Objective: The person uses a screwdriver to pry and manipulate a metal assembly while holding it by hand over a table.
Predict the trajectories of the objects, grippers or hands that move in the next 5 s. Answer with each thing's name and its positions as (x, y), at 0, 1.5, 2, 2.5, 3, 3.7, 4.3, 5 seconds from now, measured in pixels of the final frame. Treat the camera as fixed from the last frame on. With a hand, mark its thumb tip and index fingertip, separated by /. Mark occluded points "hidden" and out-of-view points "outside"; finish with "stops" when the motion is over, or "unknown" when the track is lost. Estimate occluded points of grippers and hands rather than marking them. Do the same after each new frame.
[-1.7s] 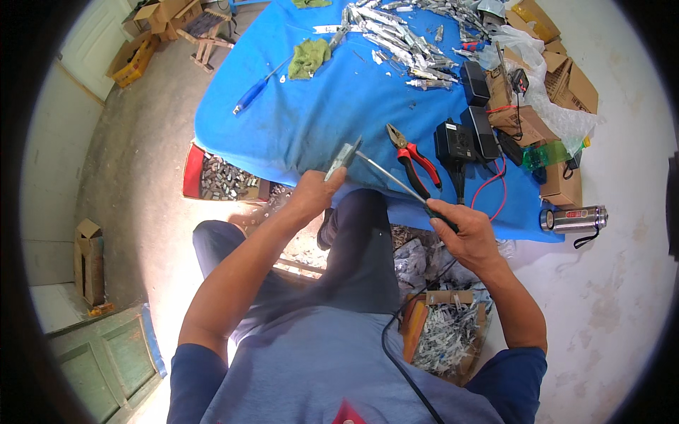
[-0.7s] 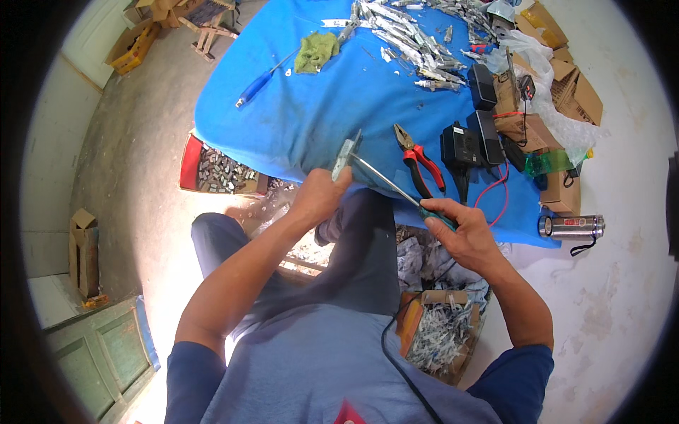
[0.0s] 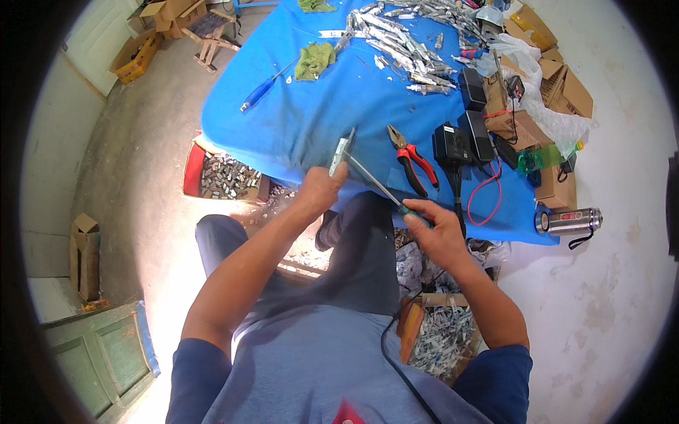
teal-handled screwdriver: (393, 197) (397, 205) (397, 211) (395, 212) (412, 218) (404, 223) (413, 222) (419, 222)
silver metal assembly: (339, 155) (346, 168) (350, 163) (349, 170) (354, 173) (359, 175) stops
left hand: (345, 166)/(329, 192) (350, 182)/(331, 196) (340, 171)/(335, 197) (350, 184)/(333, 196) (353, 187)/(333, 197) (361, 188)/(343, 200) stops
right hand: (405, 218)/(405, 200) (407, 229)/(410, 212) (409, 240)/(413, 224) (408, 238)/(410, 220) (422, 250)/(425, 232) (416, 248)/(418, 232) (430, 252)/(430, 234) (438, 253)/(436, 234)

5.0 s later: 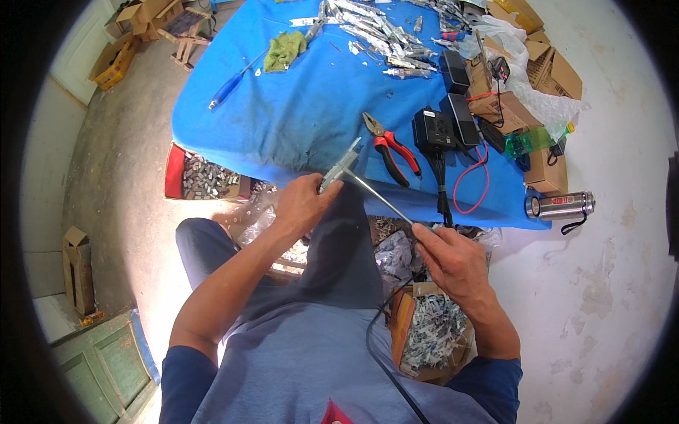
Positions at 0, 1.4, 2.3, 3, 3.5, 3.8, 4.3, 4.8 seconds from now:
teal-handled screwdriver: (401, 214) (397, 197) (395, 204) (394, 197) (397, 209) (392, 205) (380, 215) (378, 208)
silver metal assembly: (339, 166) (334, 159) (335, 161) (334, 156) (334, 162) (332, 158) stops
right hand: (423, 247)/(420, 227) (418, 222)/(415, 201) (420, 232)/(416, 213) (416, 217)/(411, 200) (427, 225)/(414, 212) (415, 233)/(408, 212) (401, 250)/(399, 221) (397, 235)/(393, 213)

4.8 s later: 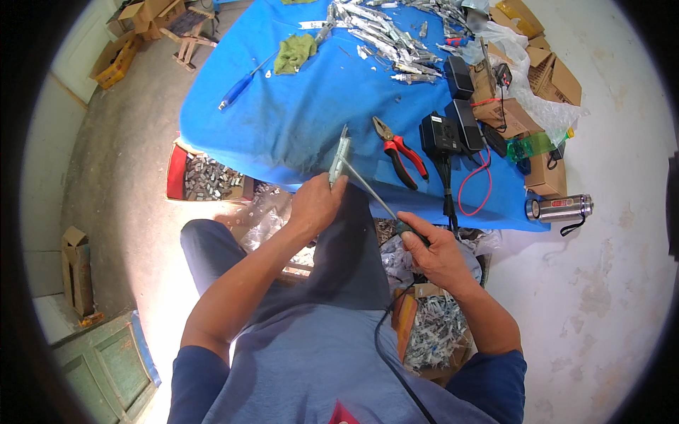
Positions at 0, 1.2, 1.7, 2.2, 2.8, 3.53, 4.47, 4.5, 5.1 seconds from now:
teal-handled screwdriver: (388, 210) (399, 197) (396, 196) (385, 200) (391, 193) (389, 203) (396, 203) (396, 202) (341, 143)
left hand: (345, 177)/(328, 191) (340, 172)/(327, 192) (345, 172)/(328, 192) (348, 170)/(332, 195) (341, 167)/(328, 194) (344, 159)/(337, 192) (344, 167)/(337, 198) (344, 168)/(337, 199) (355, 193)/(346, 213)
right hand: (407, 237)/(402, 216) (422, 212)/(410, 199) (414, 219)/(407, 197) (398, 229)/(397, 204) (410, 215)/(405, 195) (407, 215)/(394, 206) (409, 220)/(402, 210) (411, 220)/(404, 210) (340, 176)/(347, 167)

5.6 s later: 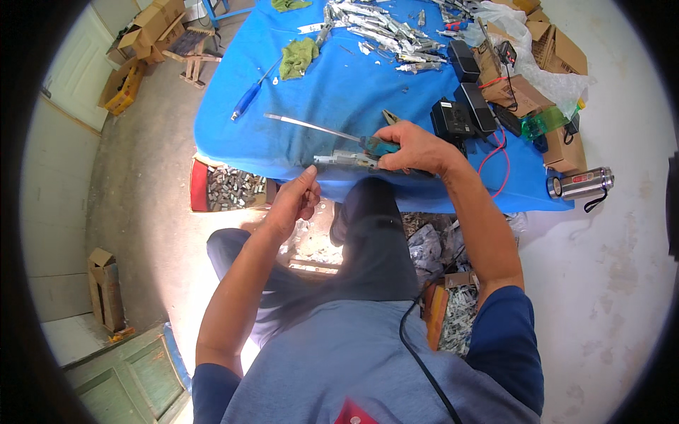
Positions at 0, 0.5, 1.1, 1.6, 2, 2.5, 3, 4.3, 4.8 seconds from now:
teal-handled screwdriver: (353, 138) (333, 148) (331, 135) (417, 166) (409, 201) (409, 200) (408, 201) (408, 175) (408, 175)
silver metal assembly: (350, 160) (343, 165) (346, 155) (354, 147) (352, 147) (353, 147) (353, 147) (344, 143) (342, 142)
left hand: (311, 169)/(315, 194) (324, 164)/(323, 179) (336, 165)/(339, 197) (339, 158)/(339, 190) (338, 159)/(338, 194) (340, 160)/(338, 194) (339, 159)/(340, 194) (351, 158)/(340, 188) (345, 159)/(338, 187)
right hand: (383, 164)/(379, 157) (370, 154)/(361, 151) (368, 143)/(357, 139) (442, 201)/(436, 175) (434, 232)/(427, 208) (433, 231)/(428, 206) (432, 229)/(426, 206) (437, 197)/(429, 177) (436, 196)/(426, 173)

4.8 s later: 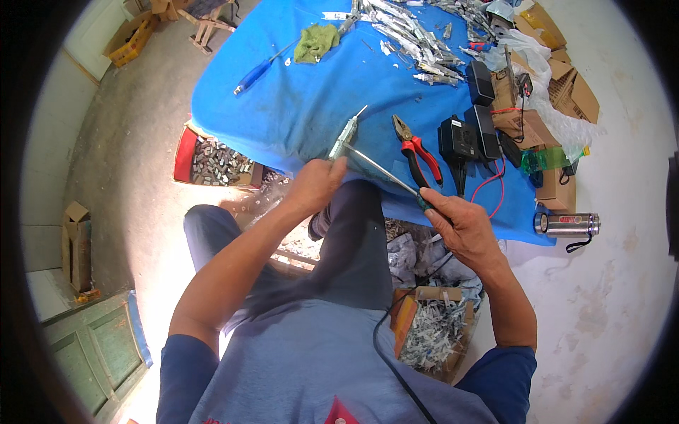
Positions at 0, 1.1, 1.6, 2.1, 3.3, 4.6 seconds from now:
teal-handled screwdriver: (406, 187) (405, 184) (410, 174) (404, 181) (401, 177) (365, 101)
silver metal assembly: (344, 139) (341, 139) (342, 141) (339, 141) (335, 147) (318, 255)
left hand: (344, 158)/(330, 184) (337, 156)/(318, 183) (337, 158)/(318, 185) (334, 157)/(316, 185) (327, 154)/(308, 182) (296, 249)/(297, 280)
right hand: (430, 214)/(425, 189) (426, 208)/(419, 187) (435, 193)/(422, 174) (428, 203)/(419, 181) (425, 195)/(416, 175) (329, 263)/(332, 246)

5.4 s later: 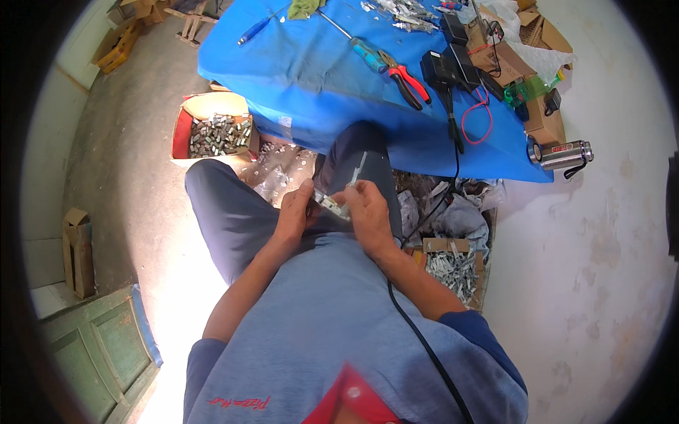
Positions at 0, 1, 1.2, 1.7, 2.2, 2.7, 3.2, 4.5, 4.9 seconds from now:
silver metal assembly: (332, 205) (323, 212) (324, 207) (347, 210) (342, 204) (331, 191) (328, 193) (328, 199) (334, 207)
left hand: (306, 178)/(315, 206) (307, 185)/(313, 202) (314, 186)/(316, 204) (337, 217)/(334, 230) (350, 219)/(342, 227) (333, 205)/(333, 205) (339, 204)/(336, 216) (339, 211)/(334, 223) (348, 223)/(341, 231)
right hand: (349, 191)/(346, 186) (335, 204)/(332, 193) (333, 208)/(332, 194) (367, 214)/(350, 197) (368, 200)/(366, 184) (327, 208)/(340, 193) (338, 201)/(342, 185) (337, 204)/(344, 202) (341, 209)/(349, 219)

